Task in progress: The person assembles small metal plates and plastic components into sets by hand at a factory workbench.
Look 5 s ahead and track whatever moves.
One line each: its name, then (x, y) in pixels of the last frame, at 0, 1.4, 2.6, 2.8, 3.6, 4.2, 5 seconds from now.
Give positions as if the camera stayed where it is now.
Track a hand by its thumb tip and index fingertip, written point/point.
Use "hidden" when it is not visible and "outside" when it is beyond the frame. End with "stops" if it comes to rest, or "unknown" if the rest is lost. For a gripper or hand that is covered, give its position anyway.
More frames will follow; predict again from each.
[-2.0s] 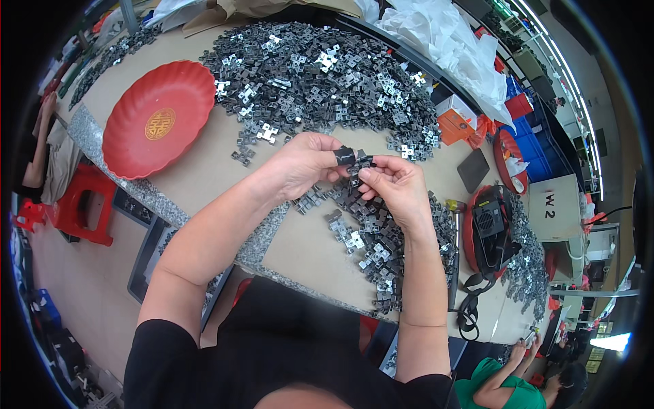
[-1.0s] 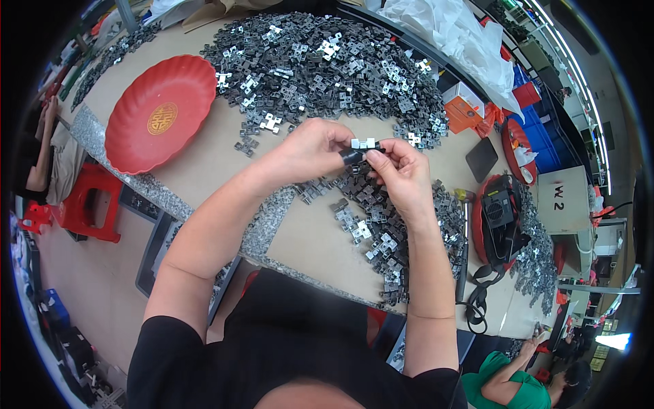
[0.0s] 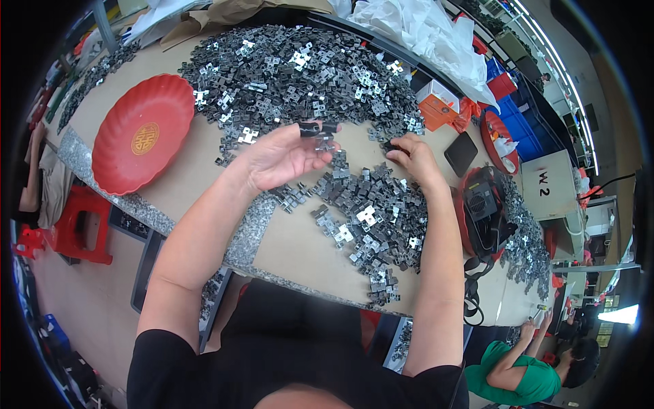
small metal hinge plate: (325, 141) (333, 147) (339, 153) (341, 154) (339, 156) hidden hidden
small metal hinge plate: (389, 147) (338, 157) (343, 159) (347, 159) (349, 155) hidden hidden
small metal hinge plate: hidden hidden hidden hidden hidden (318, 184) (339, 160)
left hand: (321, 134)/(336, 128) (318, 161)/(339, 143) (325, 162)/(334, 160) (331, 164)/(338, 165) (326, 175)/(334, 176) (295, 183)/(314, 181) (326, 154)/(338, 151)
right hand: (394, 157)/(394, 146) (345, 159)/(348, 153) (348, 163)/(348, 157) (350, 165)/(348, 161) (350, 163)/(350, 161) (395, 190)/(397, 191) (393, 142)/(400, 130)

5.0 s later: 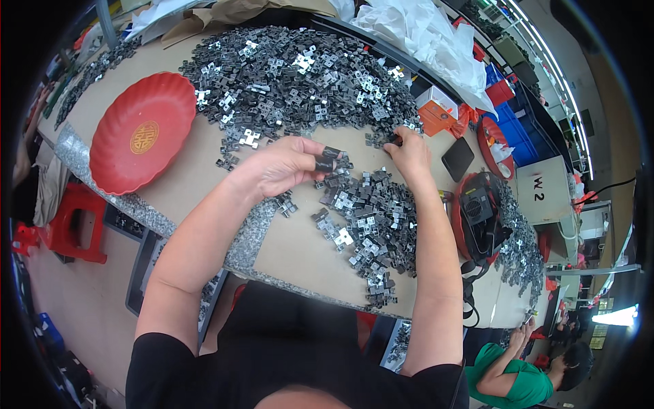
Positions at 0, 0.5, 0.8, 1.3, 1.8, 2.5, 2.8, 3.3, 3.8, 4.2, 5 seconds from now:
small metal hinge plate: (389, 141) (343, 163) (349, 161) (354, 156) (353, 157) hidden hidden hidden hidden hidden hidden
small metal hinge plate: hidden hidden hidden hidden hidden hidden (278, 168) (315, 152) (342, 149) stops
small metal hinge plate: hidden hidden hidden hidden hidden hidden hidden (377, 143) (350, 156) stops
left hand: (329, 157)/(340, 155) (327, 149)/(333, 153) (329, 153)/(336, 157) (338, 165)/(344, 163) (331, 175)/(337, 173) (260, 162)/(280, 153) (260, 174)/(279, 166) (299, 156)/(310, 156) (327, 148)/(335, 152) (327, 150)/(336, 154) (338, 167)/(344, 160)
right hand: (392, 147)/(399, 135) (350, 165)/(352, 154) (351, 166)/(352, 158) (356, 167)/(352, 163) (352, 165)/(351, 163) (398, 171)/(397, 177) (399, 157)/(402, 159) (381, 147)/(387, 134) (355, 160)/(361, 148) (355, 161)/(356, 152) (352, 167)/(350, 162)

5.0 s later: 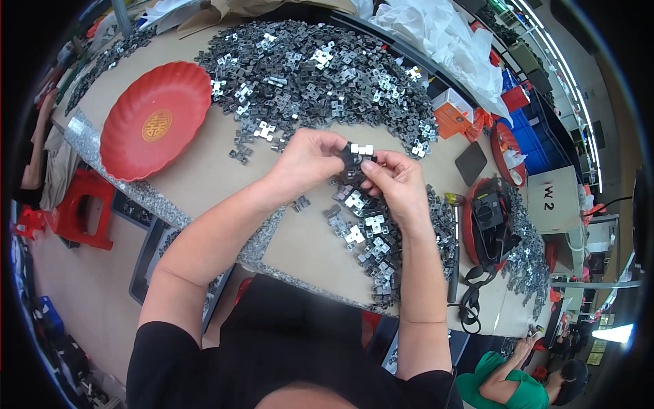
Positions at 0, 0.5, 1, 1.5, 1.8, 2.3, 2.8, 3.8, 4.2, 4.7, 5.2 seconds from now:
small metal hinge plate: hidden hidden hidden (339, 162) (344, 143) (351, 140) (356, 150) (354, 154) (345, 175) hidden hidden
small metal hinge plate: hidden hidden hidden hidden hidden (425, 146) (359, 162) (365, 154) (354, 177) hidden hidden
small metal hinge plate: hidden hidden hidden hidden hidden hidden hidden (299, 201) (320, 186) (348, 165) (361, 153)
small metal hinge plate: hidden hidden hidden hidden hidden hidden hidden hidden hidden (413, 153) (372, 164)
left hand: (354, 164)/(360, 157) (342, 171)/(350, 168) (283, 182)/(304, 180) (334, 167)/(339, 157) (338, 153)/(348, 143) (344, 139)/(353, 139) (343, 148)/(349, 150) (341, 172)/(349, 169) (301, 200)/(308, 190) (333, 182)/(342, 176) (348, 152)/(350, 150)
right hand: (368, 165)/(366, 160) (365, 165)/(365, 163) (416, 189)/(414, 190) (421, 154)/(433, 153) (428, 153)/(426, 139) (425, 148)/(429, 139) (361, 168)/(366, 156) (364, 164)/(364, 162) (371, 185)/(376, 181) (409, 160)/(426, 157) (382, 172)/(382, 159)

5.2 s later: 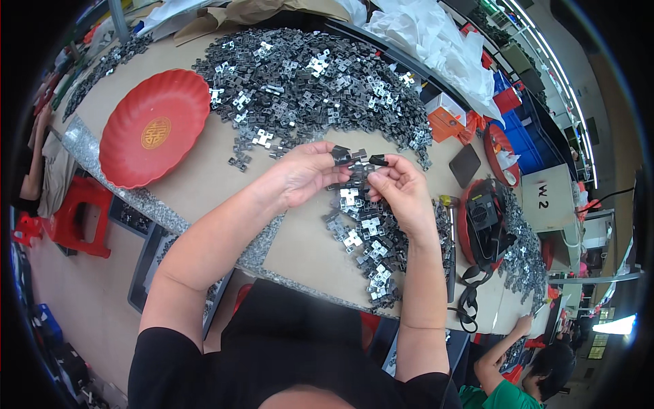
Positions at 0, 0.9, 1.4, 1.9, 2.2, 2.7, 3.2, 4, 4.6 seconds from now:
small metal hinge plate: (357, 157) (372, 177) (363, 175) (341, 199) hidden hidden hidden hidden hidden
small metal hinge plate: (368, 169) (385, 175) (377, 173) (348, 194) hidden hidden hidden hidden hidden
small metal hinge plate: hidden hidden hidden hidden hidden (317, 151) (351, 155) stops
small metal hinge plate: hidden hidden hidden hidden hidden (411, 161) (388, 167) (359, 168) (361, 165)
left hand: (344, 157)/(346, 155) (363, 189)/(374, 176) (359, 195)/(362, 189) (281, 158)/(282, 148) (273, 166)/(274, 148) (314, 166)/(313, 150) (345, 151)/(353, 144) (348, 162)/(349, 158) (349, 158)/(350, 157)
right hand: (377, 176)/(378, 163) (385, 189)/(383, 180) (377, 184)/(378, 178) (361, 195)/(363, 189) (379, 183)/(381, 180) (410, 167)/(420, 160) (395, 165)/(392, 154) (365, 172)/(367, 158) (365, 172)/(367, 161)

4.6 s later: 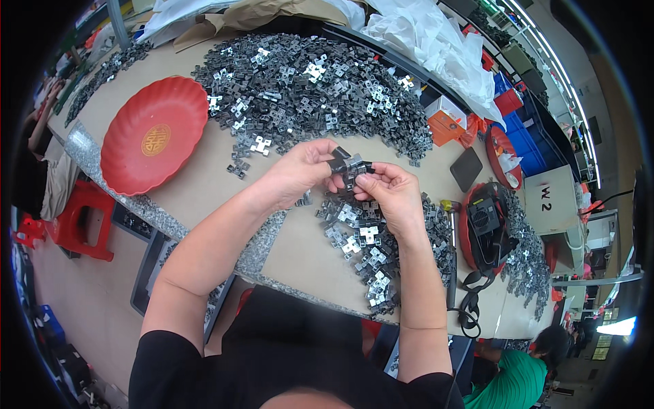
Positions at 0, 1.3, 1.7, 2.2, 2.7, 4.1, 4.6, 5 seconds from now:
small metal hinge plate: (353, 164) (359, 180) (362, 181) (339, 196) hidden hidden hidden hidden
small metal hinge plate: (359, 172) (369, 177) (373, 179) (347, 191) hidden hidden hidden hidden
left hand: (345, 165)/(347, 163) (345, 197)/(353, 189) (352, 202)/(350, 196) (297, 163)/(314, 149) (289, 156)/(303, 147) (345, 158)/(344, 154) (349, 167)/(348, 159) (353, 179)/(356, 164)
right hand: (362, 178)/(365, 167) (369, 187)/(368, 184) (375, 187)/(372, 185) (357, 199)/(360, 198) (416, 165)/(420, 167) (360, 175)/(365, 167) (358, 178)/(357, 169) (361, 181)/(361, 175)

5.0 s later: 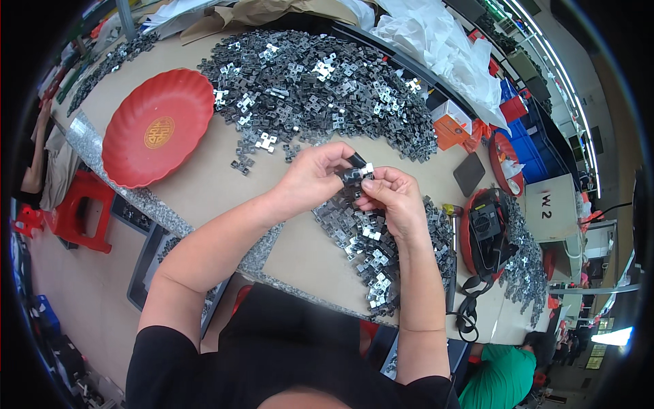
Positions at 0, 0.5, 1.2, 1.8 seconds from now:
small metal hinge: (364, 172) (381, 191) (355, 165) hidden
left hand: (359, 181)/(363, 166) (364, 208)/(365, 196) (347, 167)/(354, 156) (162, 176)/(166, 163)
right hand: (367, 183)/(366, 177) (391, 202)/(389, 191) (388, 183)/(387, 174) (470, 214)/(471, 207)

